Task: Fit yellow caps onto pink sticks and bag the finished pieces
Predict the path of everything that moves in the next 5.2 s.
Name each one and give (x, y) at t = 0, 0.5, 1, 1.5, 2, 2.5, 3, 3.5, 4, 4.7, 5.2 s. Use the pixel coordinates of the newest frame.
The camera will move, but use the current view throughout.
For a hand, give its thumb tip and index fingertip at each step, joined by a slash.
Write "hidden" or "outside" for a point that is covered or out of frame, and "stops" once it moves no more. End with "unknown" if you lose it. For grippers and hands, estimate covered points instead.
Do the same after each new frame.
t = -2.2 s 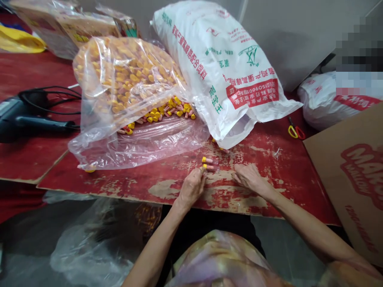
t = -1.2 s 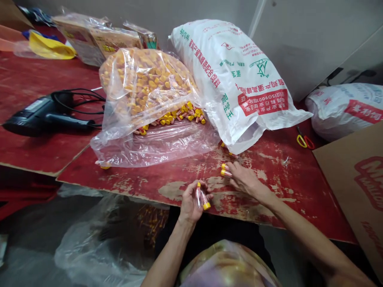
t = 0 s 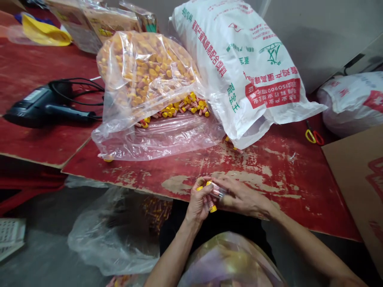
bunch of yellow-capped tubes: (209, 199) (133, 229) hidden hidden hidden hidden hidden hidden hidden hidden hidden
pair of yellow-capped tubes: (215, 190) (131, 222) hidden hidden hidden hidden hidden hidden hidden hidden hidden
yellow-capped pink stick: (228, 140) (226, 153) (227, 149) (238, 172) (146, 224) hidden hidden hidden hidden hidden hidden
yellow-capped pink stick: hidden hidden hidden hidden hidden hidden hidden hidden (209, 159) (230, 179) (243, 184)
left hand: (214, 186)/(208, 180) (138, 217)/(132, 216) (148, 217)/(143, 219) (150, 196)/(143, 189) (158, 211)/(159, 203) (138, 217)/(130, 218) (143, 133)/(143, 130) (157, 122)/(154, 123) (212, 160)/(207, 159) (230, 179)/(229, 176) (231, 184)/(235, 178)
right hand: (223, 194)/(214, 177) (229, 156)/(230, 154) (234, 153)/(233, 150) (248, 171)/(243, 173) (170, 225)/(159, 211) (226, 185)/(221, 178) (231, 178)/(228, 173) (254, 146)/(248, 142) (246, 129)/(246, 126) (235, 183)/(230, 178) (246, 184)/(249, 189)

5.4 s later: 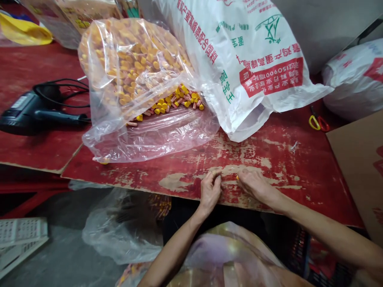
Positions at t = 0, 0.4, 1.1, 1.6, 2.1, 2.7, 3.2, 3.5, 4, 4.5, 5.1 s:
yellow-capped pink stick: (238, 177) (231, 158) stops
yellow-capped pink stick: hidden hidden hidden hidden (200, 126) (232, 172) (231, 167) (231, 164) (230, 160) stops
left hand: (221, 177)/(223, 173) (212, 176)/(215, 170) (185, 108)/(189, 107) (184, 108)/(183, 110) (196, 127)/(197, 127) (229, 170)/(227, 171) (223, 175)/(227, 176) (215, 162)/(219, 163) (178, 110)/(181, 109) (179, 107)/(181, 107) (195, 118)/(192, 115)
right hand: (241, 180)/(241, 182) (235, 163)/(231, 158) (226, 120)/(228, 112) (235, 123)/(238, 119) (248, 147)/(245, 142) (238, 178)/(231, 171) (238, 180)/(239, 187) (236, 179)/(237, 187) (236, 152)/(233, 151) (234, 120)/(235, 118) (251, 144)/(250, 144)

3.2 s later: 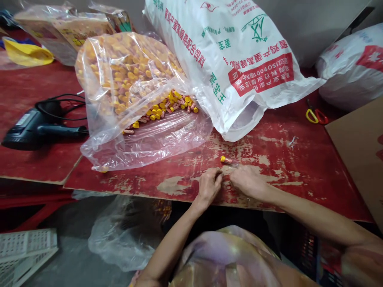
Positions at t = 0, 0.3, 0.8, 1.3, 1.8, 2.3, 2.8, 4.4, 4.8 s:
yellow-capped pink stick: hidden hidden hidden hidden (183, 118) (229, 165) (241, 179) hidden hidden
left hand: (220, 175)/(224, 175) (210, 162)/(214, 162) (172, 113)/(175, 112) (173, 110)/(175, 110) (187, 119)/(185, 117) (227, 166)/(226, 162) (236, 186)/(245, 182) unknown
right hand: (236, 179)/(237, 185) (234, 178)/(235, 186) (232, 151)/(229, 150) (229, 118)/(230, 116) (246, 141)/(246, 141) (233, 167)/(228, 162) (241, 179)/(242, 183) (247, 104)/(250, 105) (254, 114)/(253, 115)

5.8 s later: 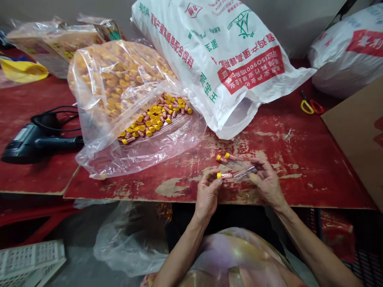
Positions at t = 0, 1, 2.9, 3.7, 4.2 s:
yellow-capped pink stick: (224, 175) (250, 179) (230, 154) stops
yellow-capped pink stick: hidden hidden (188, 154) (225, 170) (240, 180)
clear plastic tube: (244, 173) hidden (238, 159) stops
left hand: (223, 179)/(218, 172) (244, 195)/(245, 180) (188, 154)/(183, 152) (225, 171)/(220, 168) (237, 188)/(241, 175)
right hand: (249, 173)/(251, 163) (248, 180)/(247, 180) (235, 107)/(236, 106) (237, 174)/(237, 169) (238, 180)/(238, 181)

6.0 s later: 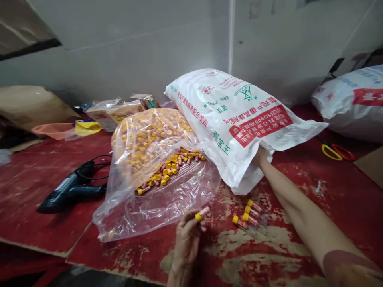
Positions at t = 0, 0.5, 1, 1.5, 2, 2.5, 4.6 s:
yellow-capped pink stick: (202, 214) (213, 223) (210, 221) (253, 248) (274, 268) (280, 252) hidden
left hand: (199, 215)/(196, 210) (210, 226)/(209, 223) (209, 230)/(203, 222) (253, 260)/(244, 246) outside/(277, 264) (218, 223)/(224, 219) (258, 238)/(248, 224)
right hand: (246, 150)/(248, 145) (244, 149)/(246, 144) (259, 170)/(258, 156) (275, 267)/(267, 252) (276, 274)/(271, 271) (280, 254)/(277, 251) (315, 238)/(310, 226)

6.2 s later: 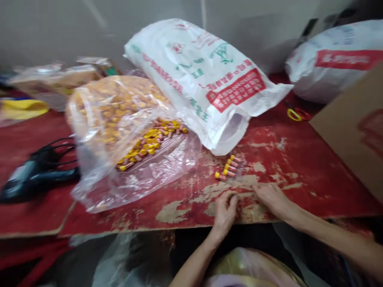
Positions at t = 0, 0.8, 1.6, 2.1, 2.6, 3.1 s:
yellow-capped pink stick: hidden hidden (206, 172) (227, 185) (254, 189) (258, 166)
right hand: (258, 193)/(255, 194) (240, 143)/(236, 143) (244, 159)/(240, 150) (233, 190)/(225, 184) (253, 188)/(260, 193) (254, 167)/(254, 168)

